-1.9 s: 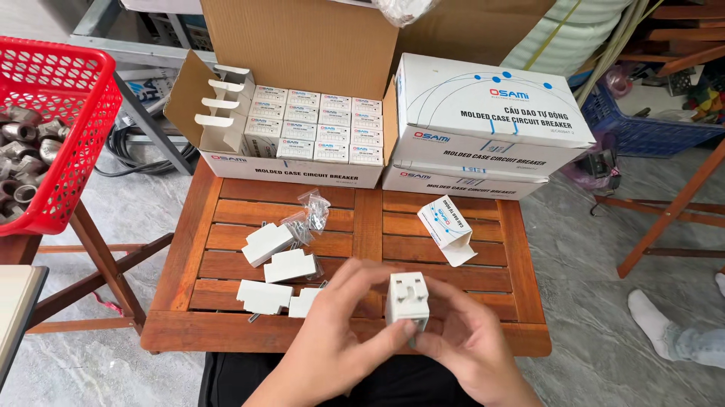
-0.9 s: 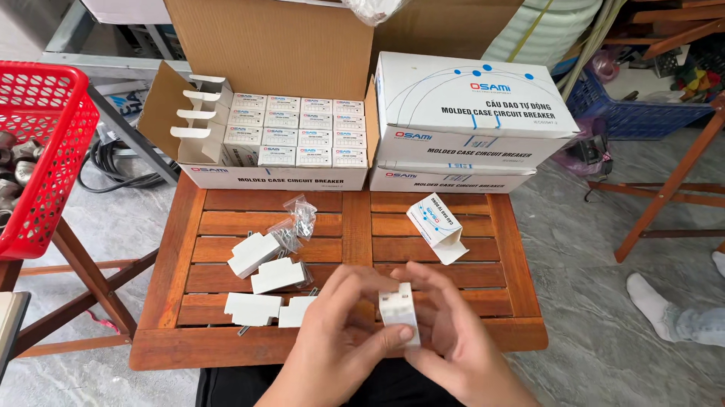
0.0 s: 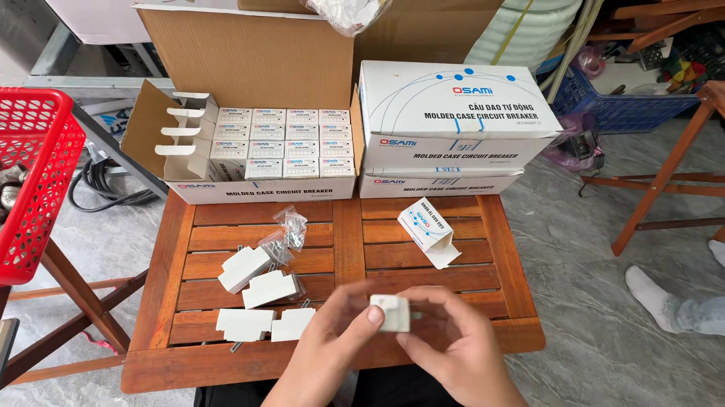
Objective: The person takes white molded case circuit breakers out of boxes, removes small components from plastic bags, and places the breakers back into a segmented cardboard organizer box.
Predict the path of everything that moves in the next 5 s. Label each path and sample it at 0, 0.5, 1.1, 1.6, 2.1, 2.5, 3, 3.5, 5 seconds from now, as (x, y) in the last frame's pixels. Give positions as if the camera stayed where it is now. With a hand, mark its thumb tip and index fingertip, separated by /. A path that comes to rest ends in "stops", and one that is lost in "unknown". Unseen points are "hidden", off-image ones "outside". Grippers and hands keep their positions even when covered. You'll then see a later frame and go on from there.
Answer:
white circuit breaker: (392, 313) (404, 323) (398, 316) (409, 313) (410, 316) (401, 323) (398, 310) (390, 312) (485, 327)
small white OSAMI breaker box: (427, 230) (427, 230) (427, 230) (427, 230) (427, 230) (427, 230) (427, 230) (427, 230) (445, 233)
left hand: (378, 308)/(383, 285) (417, 386)/(387, 271) (412, 360)/(390, 276) (391, 319)/(398, 289) (422, 360)/(399, 268) (408, 362)/(403, 300) (395, 311)/(404, 273) (363, 282)/(396, 297) (425, 250)/(460, 238)
right hand: (397, 333)/(401, 296) (412, 333)/(406, 288) (413, 334)/(412, 322) (408, 332)/(413, 294) (417, 327)/(410, 285) (417, 330)/(416, 316) (401, 334)/(417, 296) (381, 344)/(405, 311) (505, 323)/(477, 297)

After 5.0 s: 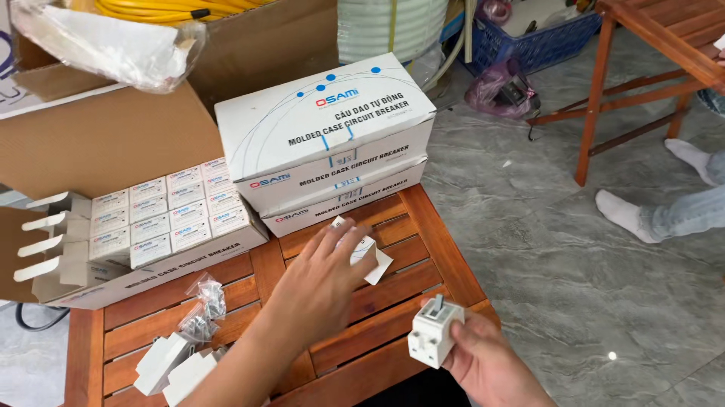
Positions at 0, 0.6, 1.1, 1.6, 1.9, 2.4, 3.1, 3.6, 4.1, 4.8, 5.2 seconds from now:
white circuit breaker: (435, 331) (416, 305) (377, 330) (339, 342) (320, 334) (304, 350) stops
small white OSAMI breaker box: (362, 251) (367, 322) (347, 342) (346, 330) (320, 327) (298, 346) stops
small clear bag of screws: (211, 297) (211, 297) (211, 297) (211, 297) (211, 297) (211, 297) (251, 334) (301, 352) (310, 369) (321, 390) (320, 384)
left hand: (343, 279)/(372, 256) (359, 343)/(378, 293) (336, 360)/(348, 312) (341, 350)/(345, 306) (324, 341)/(307, 301) (188, 295)/(195, 272) (229, 325)/(234, 314) (289, 375)/(293, 356) (298, 391)/(303, 384) outside/(310, 402) (307, 401)/(317, 397)
right hand: (450, 323)/(423, 300) (430, 315)/(411, 301) (382, 341)/(389, 312) (351, 355)/(338, 331) (337, 344)/(322, 325) (332, 352)/(323, 341) (350, 362)/(340, 351) (317, 364)/(314, 358) (322, 371)/(322, 371) (325, 388)/(332, 390) (327, 391)/(323, 383)

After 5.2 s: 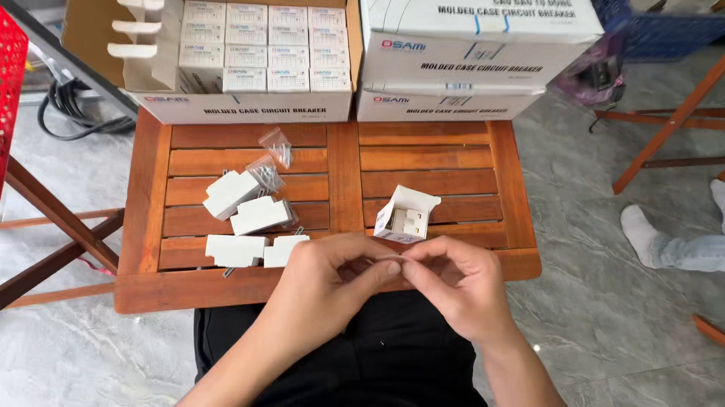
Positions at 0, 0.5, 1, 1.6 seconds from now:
small clear bag of screws: (398, 259) (402, 260) (394, 219) hidden
left hand: (396, 265)/(402, 266) (402, 261)/(405, 258) (387, 215)/(395, 211) (398, 224)/(398, 221)
right hand: (405, 266)/(402, 258) (409, 266)/(404, 256) (406, 217)/(404, 213) (430, 215)/(418, 209)

